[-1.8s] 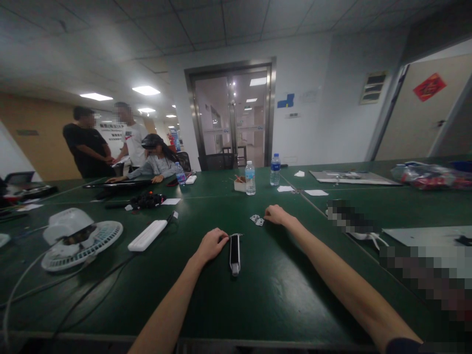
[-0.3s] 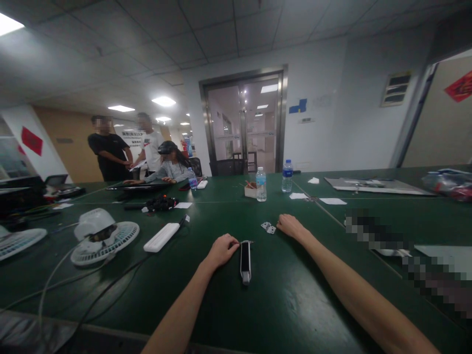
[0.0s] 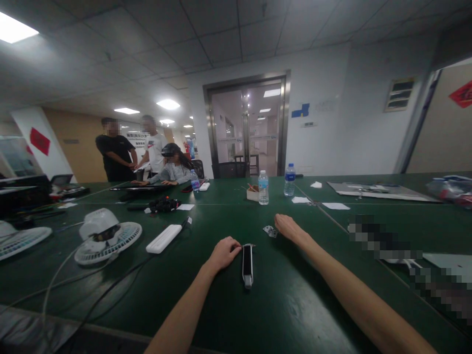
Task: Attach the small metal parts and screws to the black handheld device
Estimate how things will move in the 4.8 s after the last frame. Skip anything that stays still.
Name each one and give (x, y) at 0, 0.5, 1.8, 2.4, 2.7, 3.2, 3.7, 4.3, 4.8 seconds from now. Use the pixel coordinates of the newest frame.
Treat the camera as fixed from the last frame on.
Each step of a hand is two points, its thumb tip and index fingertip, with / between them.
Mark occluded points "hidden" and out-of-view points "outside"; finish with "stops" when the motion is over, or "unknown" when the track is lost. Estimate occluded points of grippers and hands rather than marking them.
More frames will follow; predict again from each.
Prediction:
right hand: (276, 221)/(276, 222) (253, 238)/(251, 240) (255, 246)/(254, 247) stops

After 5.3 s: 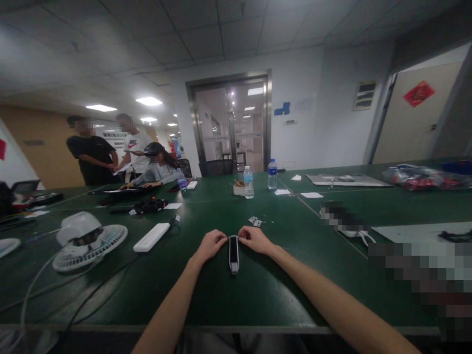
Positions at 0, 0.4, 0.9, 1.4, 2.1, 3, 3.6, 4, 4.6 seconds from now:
small metal hinge plate: (257, 222) (257, 222) (257, 222) (257, 222) hidden (250, 231) (241, 235) (240, 236) (246, 238)
right hand: (239, 238)/(239, 237) (239, 239)/(239, 237) (240, 239)/(240, 237) (240, 238)/(240, 237) (252, 226)/(253, 226) (252, 234)/(249, 230) (244, 237)/(241, 236) (243, 238)/(239, 237) (250, 224)/(246, 224)

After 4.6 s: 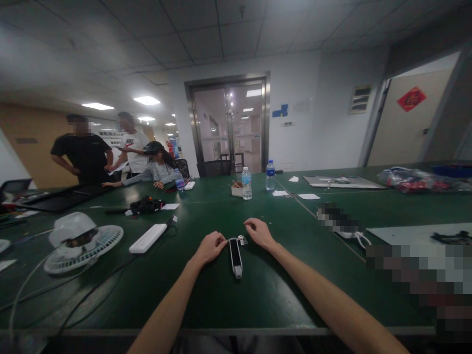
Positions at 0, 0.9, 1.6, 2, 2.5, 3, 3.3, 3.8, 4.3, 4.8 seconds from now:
small metal hinge plate: (247, 223) (246, 214) (218, 236) (220, 239) (221, 239) (225, 241) stops
left hand: (227, 241)/(225, 244) (226, 234)/(226, 237) (219, 233)/(218, 229) (219, 235)/(220, 234) (219, 235)/(220, 235) (225, 239)/(227, 241) (227, 241)/(227, 241) stops
right hand: (248, 226)/(244, 225) (250, 218)/(243, 216) (246, 234)/(241, 231) (244, 239)/(244, 239) (241, 239)/(241, 238) (242, 238)/(242, 239) (242, 239)/(242, 239) (263, 223)/(263, 219) (260, 222)/(263, 224) (243, 233)/(247, 240)

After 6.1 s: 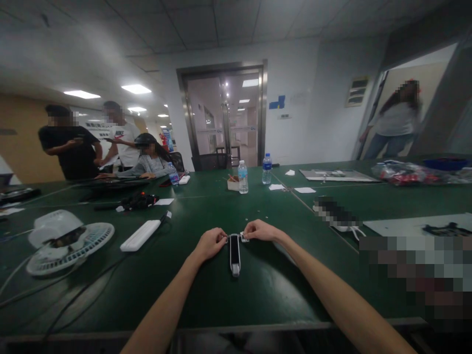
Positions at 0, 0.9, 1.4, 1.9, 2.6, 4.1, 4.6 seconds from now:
left hand: (226, 238)/(226, 239) (226, 239)/(227, 239) (226, 239)/(226, 239) (224, 233)/(224, 233) (225, 228)/(223, 228) (225, 237)/(227, 236) (224, 235)/(225, 235)
right hand: (244, 237)/(244, 238) (244, 237)/(245, 236) (253, 220)/(252, 218) (257, 211)/(257, 214) (227, 227)/(226, 229) (241, 234)/(242, 237) (241, 234)/(242, 236)

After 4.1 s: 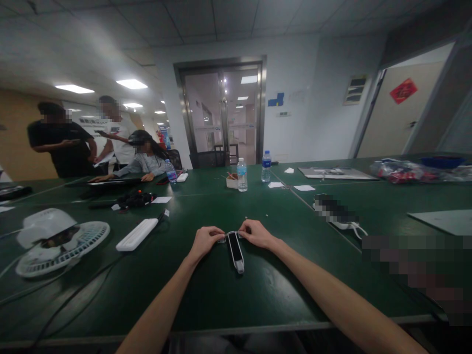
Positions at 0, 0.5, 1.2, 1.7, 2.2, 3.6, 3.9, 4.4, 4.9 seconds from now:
right hand: (241, 233)/(242, 235) (241, 233)/(242, 234) (241, 233)/(243, 235) (240, 234)/(242, 236) (264, 215)/(263, 211) (240, 231)/(239, 233) (240, 228)/(241, 233) (241, 221)/(240, 232) (242, 221)/(240, 231)

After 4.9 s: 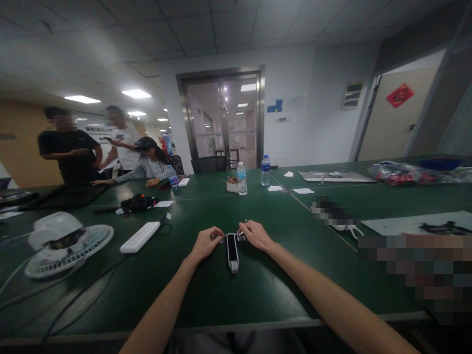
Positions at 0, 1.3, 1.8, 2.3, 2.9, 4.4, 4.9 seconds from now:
right hand: (241, 222)/(240, 233) (235, 228)/(231, 225) (227, 236)/(223, 234) (239, 231)/(239, 229) (241, 236)/(241, 234) stops

